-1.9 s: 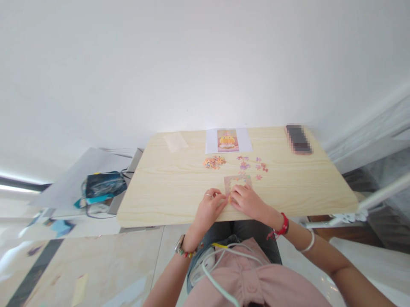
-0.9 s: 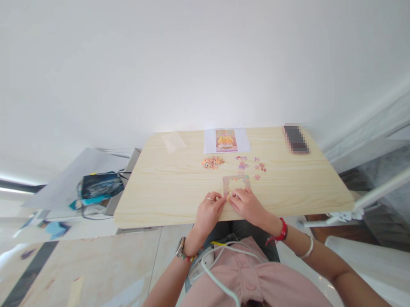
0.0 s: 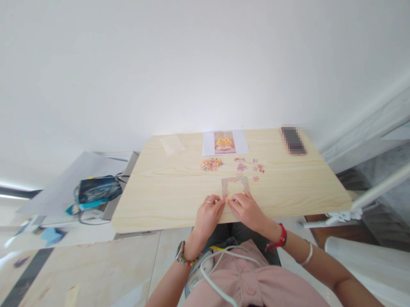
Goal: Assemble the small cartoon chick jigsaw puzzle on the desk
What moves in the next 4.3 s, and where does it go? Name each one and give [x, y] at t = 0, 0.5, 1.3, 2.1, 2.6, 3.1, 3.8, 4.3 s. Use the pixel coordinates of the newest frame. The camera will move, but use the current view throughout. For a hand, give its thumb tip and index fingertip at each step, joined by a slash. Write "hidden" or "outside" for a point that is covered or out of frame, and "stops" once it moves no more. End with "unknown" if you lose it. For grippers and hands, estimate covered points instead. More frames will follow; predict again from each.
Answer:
pink puzzle piece: hidden hidden hidden hidden hidden [244, 161] [233, 190] [227, 198]
left hand: [223, 205]/[226, 202] [222, 204]/[224, 194] [223, 199]/[225, 189] [221, 192]/[220, 182] [219, 193]/[219, 184] [219, 193]/[219, 184] [219, 198]/[222, 191] [223, 205]/[226, 200]
right hand: [232, 205]/[229, 206] [247, 198]/[243, 183] [247, 194]/[244, 181] [240, 168]/[240, 168] [248, 165]/[250, 165] [244, 166]/[243, 164] [234, 192]/[235, 191] [228, 201]/[229, 202]

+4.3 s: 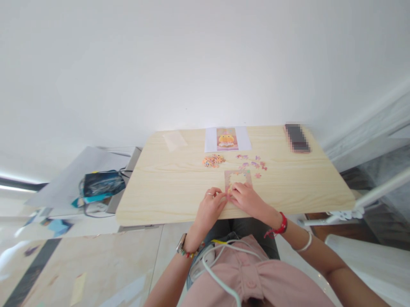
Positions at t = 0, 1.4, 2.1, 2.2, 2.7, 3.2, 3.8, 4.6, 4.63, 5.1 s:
pink puzzle piece: [229, 194] [243, 194] [252, 193] [252, 192] [251, 187] [253, 192] [253, 194] stops
left hand: [225, 201]/[228, 197] [240, 196]/[241, 194] [247, 198]/[248, 195] [247, 197]/[248, 193] [246, 189]/[247, 189] [250, 191]/[250, 195] [248, 201]/[249, 194] [248, 200]/[250, 200] [248, 200]/[251, 200] [242, 194]/[245, 191]
right hand: [230, 197]/[230, 198] [246, 196]/[245, 194] [256, 195]/[249, 188] [255, 192]/[250, 190] [255, 184]/[254, 189] [258, 196]/[250, 190] [257, 196]/[252, 194] [255, 198]/[250, 197] [255, 198]/[249, 198] [262, 184]/[257, 184]

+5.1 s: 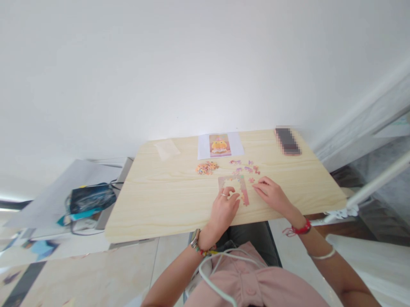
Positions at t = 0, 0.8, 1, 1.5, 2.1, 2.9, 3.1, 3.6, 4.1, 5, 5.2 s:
reddish-pink puzzle piece: hidden [255, 168] [255, 168] [255, 168] [256, 170] [223, 202] [223, 203] stops
mauve puzzle piece: hidden hidden hidden hidden hidden hidden hidden [235, 170] [235, 170] [234, 166] [230, 186]
left hand: [237, 200]/[240, 197] [226, 194]/[228, 189] [224, 193]/[226, 189] [215, 190]/[217, 186] [214, 192]/[216, 188] [220, 207]/[222, 204] [220, 207]/[223, 205] [220, 207]/[224, 207] [214, 197]/[216, 192] [216, 197]/[218, 192] [215, 200]/[218, 195]
right hand: [256, 189]/[251, 189] [259, 181]/[258, 179] [259, 180]/[256, 179] [257, 168]/[255, 167] [258, 172]/[257, 171] [225, 203]/[227, 202] [225, 204]/[226, 203] [225, 205]/[225, 207] [251, 171]/[247, 172] [234, 166]/[235, 167] [230, 188]/[231, 188]

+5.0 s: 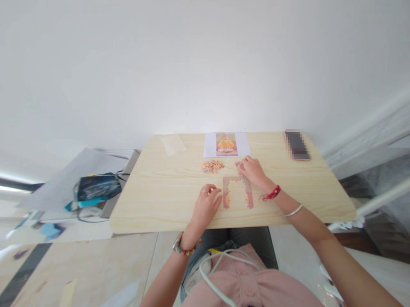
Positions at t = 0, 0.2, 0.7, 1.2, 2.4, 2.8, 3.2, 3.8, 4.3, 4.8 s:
mauve puzzle piece: [240, 166] [235, 187] [227, 210] stops
dark pink puzzle piece: [261, 181] [261, 181] [261, 181] [261, 181] [261, 181] [260, 181] [256, 197] [250, 208] stops
left hand: [220, 196]/[222, 192] [218, 200]/[222, 195] [223, 214]/[227, 213] [224, 213]/[227, 210] [223, 212]/[227, 210] [223, 206]/[223, 200] [232, 209]/[236, 204] [243, 217]/[251, 209] [233, 210]/[238, 202] [216, 203]/[218, 196]
right hand: [240, 167]/[241, 168] [234, 189]/[236, 189] [229, 211]/[231, 213] [230, 211]/[232, 214] [240, 203]/[238, 206] [262, 183]/[263, 182] [258, 199]/[258, 199] [252, 211]/[251, 209] [263, 191]/[260, 191] [258, 185]/[259, 184]

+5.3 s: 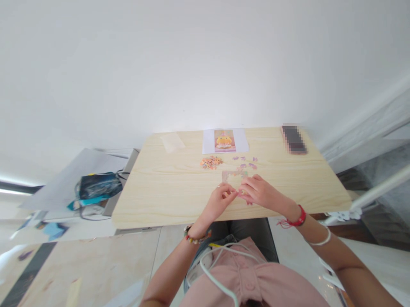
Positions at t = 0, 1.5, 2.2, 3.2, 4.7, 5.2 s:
rose puzzle piece: [240, 193] [250, 205] [250, 206] [251, 208] [251, 204] [251, 204]
left hand: [238, 193]/[236, 196] [245, 207]/[247, 206] [247, 209]/[247, 210] [247, 210]/[248, 211] [222, 184]/[223, 171] [219, 186]/[218, 173]
right hand: [242, 196]/[240, 192] [252, 207]/[252, 207] [253, 209]/[253, 209] [253, 211]/[252, 212] [251, 181]/[246, 166] [256, 169]/[253, 168]

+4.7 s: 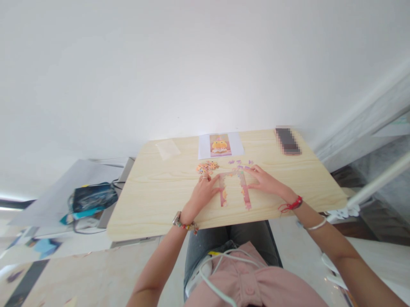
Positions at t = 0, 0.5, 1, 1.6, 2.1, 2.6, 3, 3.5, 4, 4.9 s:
light pink-purple puzzle piece: hidden [250, 169] [249, 178] [232, 193] [231, 193] [231, 194] [231, 194] [232, 194] [231, 191] [232, 196]
left hand: [220, 188]/[220, 175] [216, 191]/[215, 177] [228, 190]/[229, 182] [230, 197]/[232, 192] [227, 195]/[232, 192] [227, 194]/[229, 190] [230, 198]/[230, 191] [231, 198]/[232, 189] [229, 193]/[229, 191] [231, 195]/[230, 198]
right hand: [248, 184]/[243, 170] [253, 172]/[250, 171] [253, 179]/[252, 179] [235, 195]/[235, 194] [236, 194]/[232, 191] [234, 196]/[234, 193] [235, 197]/[235, 194] [236, 197]/[234, 192] [237, 195]/[236, 191] [236, 197]/[235, 196]

